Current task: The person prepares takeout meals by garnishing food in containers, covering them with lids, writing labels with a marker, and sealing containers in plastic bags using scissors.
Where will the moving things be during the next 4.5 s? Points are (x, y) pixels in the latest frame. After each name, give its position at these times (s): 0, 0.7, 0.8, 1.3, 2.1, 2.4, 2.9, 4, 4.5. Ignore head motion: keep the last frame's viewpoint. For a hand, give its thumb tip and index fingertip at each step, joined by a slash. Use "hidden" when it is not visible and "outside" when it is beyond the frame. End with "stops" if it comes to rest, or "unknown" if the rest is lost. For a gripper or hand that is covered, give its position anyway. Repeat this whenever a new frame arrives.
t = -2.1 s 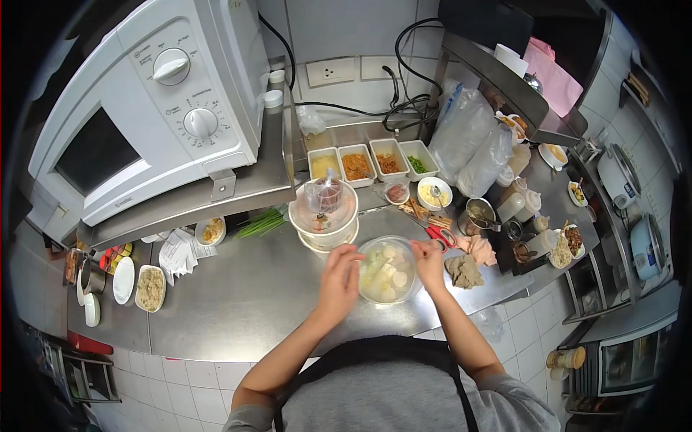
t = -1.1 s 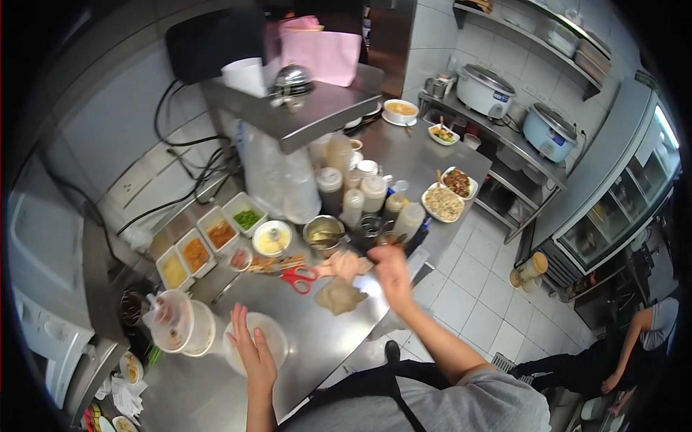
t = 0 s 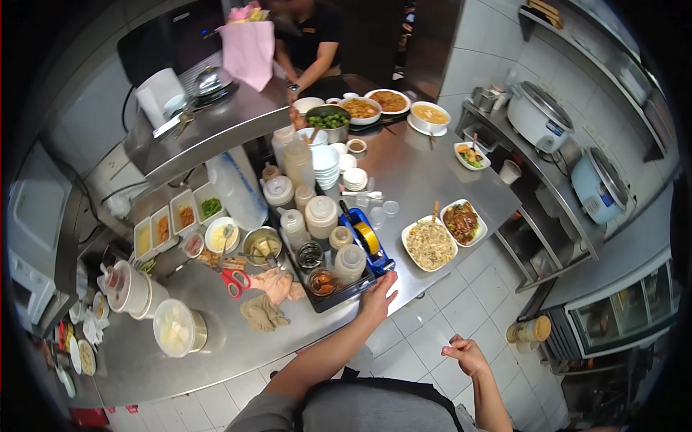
strip of clear tape: hidden (199, 351) (166, 344) (179, 326) (158, 336) (158, 336) hidden hidden hidden
clear plastic bag: hidden hidden hidden hidden hidden hidden (100, 304) (156, 416) (136, 392)
left hand: (390, 275)/(392, 275) (158, 341)/(155, 342) (138, 342)/(138, 344) (171, 337)/(163, 334) (151, 347)/(151, 339) (137, 340)/(137, 329) (91, 349)/(84, 323) (155, 426)/(145, 419) (136, 421)/(126, 405)
right hand: (442, 353)/(445, 354) (253, 351)/(256, 352) (214, 339)/(210, 332) (205, 322)/(193, 297) (205, 117)/(209, 111) (143, 165)/(141, 152) (155, 346)/(149, 339) (151, 402)/(137, 392) (156, 385)/(145, 370)

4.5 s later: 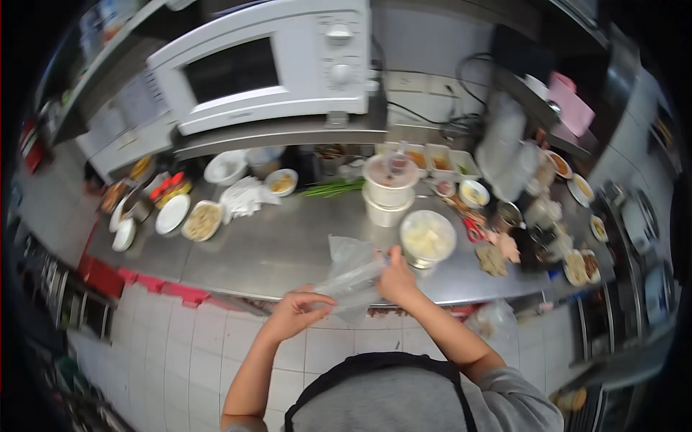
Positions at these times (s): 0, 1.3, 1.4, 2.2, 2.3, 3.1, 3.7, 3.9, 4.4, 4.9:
round takeout soup container: (427, 240) (439, 297) (433, 293) (372, 269) (374, 270) (394, 268) stops
clear round plastic lid: (428, 234) (443, 295) (437, 290) (373, 266) (375, 268) (397, 266) stops
strip of clear tape: hidden (444, 296) (436, 291) (371, 267) (371, 271) (377, 268) hidden hidden hidden hidden
clear plastic bag: (351, 276) (351, 249) (357, 252) (369, 280) (371, 282) (379, 270) (376, 258) (391, 257) (388, 246) (420, 238)
left hand: (324, 312)/(326, 286) (332, 268)/(339, 240) (342, 276)/(347, 246) (354, 290)/(352, 255) (352, 286)/(351, 254) (355, 256)/(363, 248) (348, 251)/(363, 230) (366, 242)/(383, 220) (348, 216)/(368, 203) (364, 212)/(376, 199)
right hand: (381, 279)/(376, 259) (454, 309)/(449, 303) (451, 305)/(443, 298) (387, 279)/(385, 277) (396, 279)/(395, 279) (406, 263)/(407, 266) (376, 264)/(367, 253) (371, 273)/(365, 259) (410, 256)/(405, 260) (491, 202)/(488, 200)

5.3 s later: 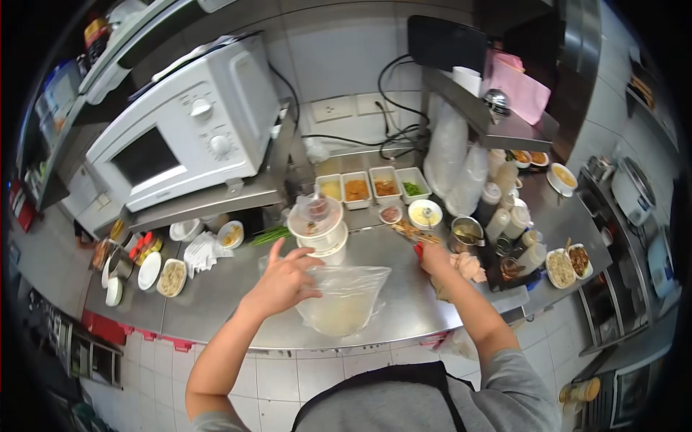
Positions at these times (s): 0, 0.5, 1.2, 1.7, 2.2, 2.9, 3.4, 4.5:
clear plastic bag: (341, 297) (331, 301) (319, 307) (313, 320) (315, 305) (314, 305) (326, 305) (331, 302)
red-handled scissors: (417, 247) (411, 264) (396, 247) (312, 307) (441, 263) (425, 276) stops
left hand: (317, 298)/(312, 289) (309, 299)/(305, 286) (296, 290)/(298, 284) (301, 294)/(304, 290) (279, 300)/(249, 257) (300, 275)/(300, 285) (322, 286)/(324, 275) (343, 305)/(321, 272)
right hand: (425, 259)/(426, 253) (418, 272)/(424, 264) (409, 281)/(399, 241) (315, 305)/(315, 286) (442, 267)/(444, 255) (345, 284)/(340, 271) (346, 294)/(342, 282) (338, 276)/(328, 275)

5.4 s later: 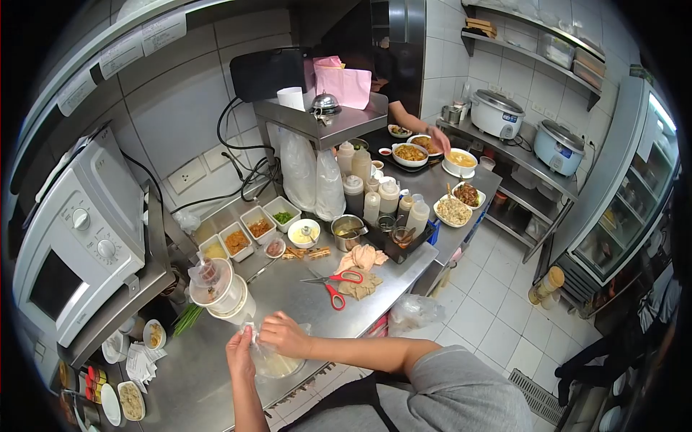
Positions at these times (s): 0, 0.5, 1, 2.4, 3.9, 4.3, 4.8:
red-handled scissors: (333, 284) (333, 284) (333, 284) (333, 284) (330, 280) (299, 330) (307, 311)
left hand: (246, 328)/(252, 335) (247, 339)/(255, 342) (254, 343)/(256, 346) (263, 348)/(257, 332) (284, 371)/(280, 351) (258, 340)/(255, 336) (284, 335)/(282, 330)
right hand: (264, 341)/(270, 339) (295, 341)/(294, 335) (275, 360)/(280, 360) (264, 345)/(260, 342) (328, 306)/(322, 279) (313, 353)/(290, 323) (300, 322)/(299, 303)

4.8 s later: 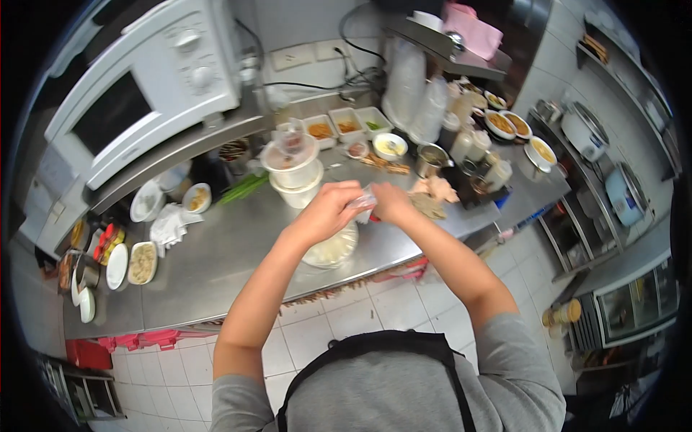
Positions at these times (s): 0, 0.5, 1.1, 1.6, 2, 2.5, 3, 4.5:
red-handled scissors: (373, 214) (386, 204) stops
black marker: hidden hidden hidden (485, 147) (529, 182) (486, 202) (308, 198) (325, 206)
black marker cap: hidden hidden hidden hidden (520, 192) (434, 280) (287, 266) (297, 237)
scrap of clear plastic: (362, 201) (451, 267) hidden hidden hidden hidden hidden hidden
left hand: (368, 212)/(368, 206) (458, 275)/(459, 273) (450, 273)/(444, 274) (457, 267)/(456, 266) (479, 263)/(475, 251) (438, 280)/(431, 282) (308, 256)/(293, 263) (325, 239)/(297, 235)
right hand: (369, 218)/(374, 199) (445, 222)/(445, 207) (510, 193)/(510, 193) (484, 150)/(485, 149) (534, 179)/(530, 178) (494, 170)/(494, 195) (304, 202)/(296, 196) (312, 214)/(321, 217)

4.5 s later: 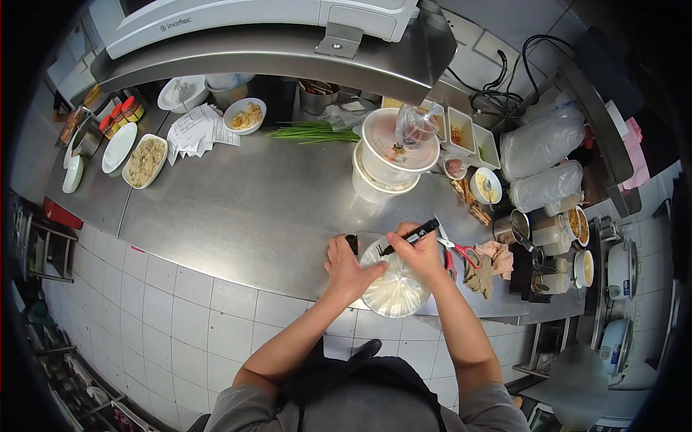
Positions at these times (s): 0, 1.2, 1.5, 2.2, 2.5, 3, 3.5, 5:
black marker: (410, 237) (422, 230) (424, 232) (428, 232) (434, 229) (459, 273) (505, 364) (574, 264)
black marker cap: (351, 244) (353, 245) (353, 245) (354, 246) (354, 246) (388, 276) (459, 353) hidden
right hand: (390, 236)/(396, 244) (403, 227)/(410, 238) (404, 229)/(412, 241) (411, 228)/(418, 241) (418, 226)/(424, 239) (482, 268)/(446, 259) (497, 362)/(489, 361) (571, 260)/(568, 261)

